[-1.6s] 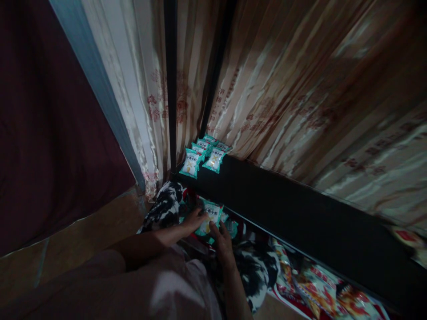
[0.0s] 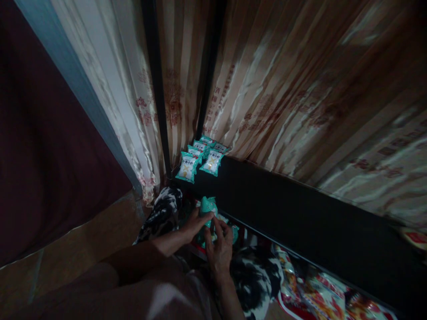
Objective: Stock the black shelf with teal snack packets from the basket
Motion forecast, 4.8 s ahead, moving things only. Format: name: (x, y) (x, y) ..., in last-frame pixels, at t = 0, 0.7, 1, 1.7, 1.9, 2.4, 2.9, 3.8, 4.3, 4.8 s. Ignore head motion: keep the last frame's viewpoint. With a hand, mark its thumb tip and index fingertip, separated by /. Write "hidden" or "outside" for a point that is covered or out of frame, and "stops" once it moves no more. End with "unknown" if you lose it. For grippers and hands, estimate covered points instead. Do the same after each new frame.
teal snack packet: (209, 211) (213, 213) (215, 214) (217, 211) (217, 209) (220, 209) (220, 209) (215, 203) (209, 200) (211, 202)
left hand: (212, 213)/(210, 210) (211, 209)/(212, 206) (212, 207)/(214, 206) (212, 206)/(211, 203) (212, 204)/(211, 203) (212, 203)/(209, 202) (215, 202)/(215, 202) (215, 203)/(215, 202) (213, 201)/(211, 198) (210, 199)/(210, 196)
right hand: (208, 229)/(212, 217) (219, 225)/(222, 217) (220, 222)/(220, 217) (221, 220)/(221, 215) (220, 219)/(223, 215) (221, 219)/(227, 214) (214, 220)/(225, 210) (210, 220)/(220, 207) (205, 221)/(211, 208) (217, 208)/(214, 205)

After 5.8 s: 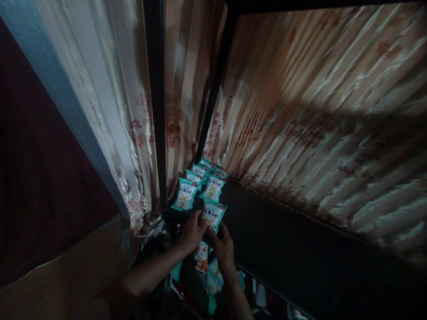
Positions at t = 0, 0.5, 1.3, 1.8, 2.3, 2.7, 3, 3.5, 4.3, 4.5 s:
teal snack packet: (211, 217) (212, 206) (212, 199) (212, 198) (211, 200) stops
left hand: (205, 221)/(201, 211) (206, 221)/(205, 206) (206, 222)/(206, 205) (205, 221)/(207, 205) (208, 227)/(211, 212) (210, 260)/(217, 245) (200, 287)/(210, 278) (195, 309)/(204, 285) (201, 279)/(204, 272) (202, 272)/(204, 268)
right hand: (211, 226)/(216, 221) (212, 215)/(214, 208) (212, 208)/(219, 201) (211, 209)/(219, 203) (214, 220)/(220, 212) (216, 248)/(214, 237) (210, 281)/(208, 269) (205, 286)/(205, 282) (214, 281)/(211, 274) (214, 281)/(214, 270)

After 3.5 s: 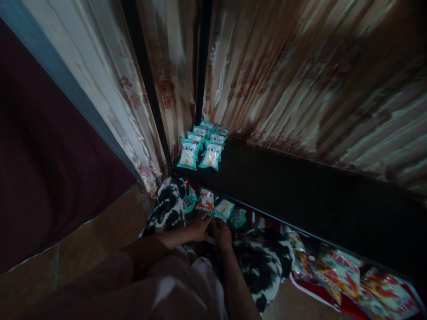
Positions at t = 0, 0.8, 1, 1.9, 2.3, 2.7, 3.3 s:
teal snack packet: hidden (208, 213) (211, 211) (215, 210) (215, 209) (216, 210) (215, 206)
left hand: (206, 234)/(213, 220) (209, 215)/(211, 210) (209, 209)/(211, 207) (212, 195)/(211, 202) (215, 197)/(215, 197) (216, 202)/(213, 200) (214, 196)/(213, 196)
right hand: (213, 220)/(213, 219) (219, 214)/(218, 212) (220, 213)/(220, 209) (214, 213)/(216, 207) (216, 212)/(217, 208) (218, 212)/(218, 207) (217, 216)/(224, 208)

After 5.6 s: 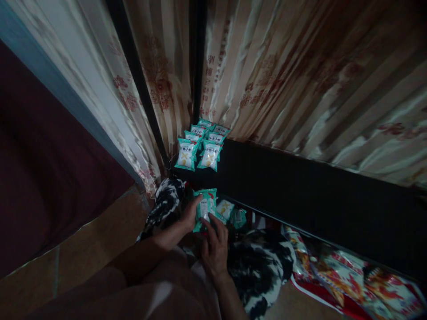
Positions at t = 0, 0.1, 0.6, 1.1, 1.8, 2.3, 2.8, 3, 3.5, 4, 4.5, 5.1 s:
teal snack packet: (206, 209) (206, 209) (206, 210) (207, 210) (209, 210) (218, 214) (220, 211) (219, 210) (216, 201) (213, 187) (212, 173) (211, 165)
left hand: (201, 194)/(206, 199) (200, 194)/(206, 199) (200, 194)/(209, 200) (203, 195)/(208, 198) (209, 202)/(210, 200) (215, 217)/(210, 201) (213, 218)/(212, 204) (211, 218)/(211, 202) (210, 208)/(205, 197) (206, 196)/(201, 185) (206, 180)/(201, 170) (206, 173)/(201, 163)
right hand: (207, 235)/(202, 220) (213, 230)/(212, 216) (216, 223)/(217, 212) (217, 222)/(214, 216) (212, 224)/(218, 215) (209, 224)/(219, 217) (215, 220)/(219, 216) (215, 219)/(220, 214) (215, 212)/(220, 205) (212, 199)/(217, 191) (212, 181)/(214, 175) (211, 174)/(214, 168)

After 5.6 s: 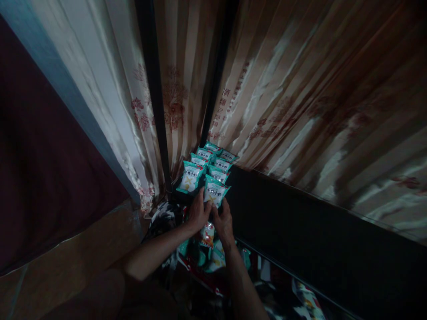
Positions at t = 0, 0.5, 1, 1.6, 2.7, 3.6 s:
left hand: (209, 203)/(204, 188) (208, 200)/(204, 186) (208, 199)/(206, 185) (206, 202)/(208, 189) (204, 203)/(206, 191) (199, 220)/(198, 204)
right hand: (214, 205)/(220, 195) (213, 202)/(220, 194) (213, 201)/(219, 193) (212, 199)/(219, 192) (207, 200)/(219, 193) (217, 212)/(223, 204)

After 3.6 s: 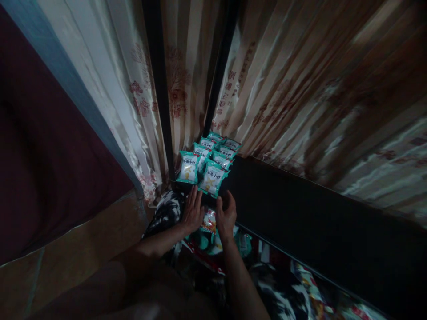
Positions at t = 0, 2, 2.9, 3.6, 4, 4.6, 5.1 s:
left hand: (202, 207)/(202, 191) (219, 241)/(221, 228) unknown
right hand: (220, 198)/(227, 191) (231, 235)/(231, 232) (222, 249)/(220, 240) (226, 251)/(224, 240) (225, 253)/(224, 243) (222, 253)/(220, 245) (222, 250)/(221, 244)

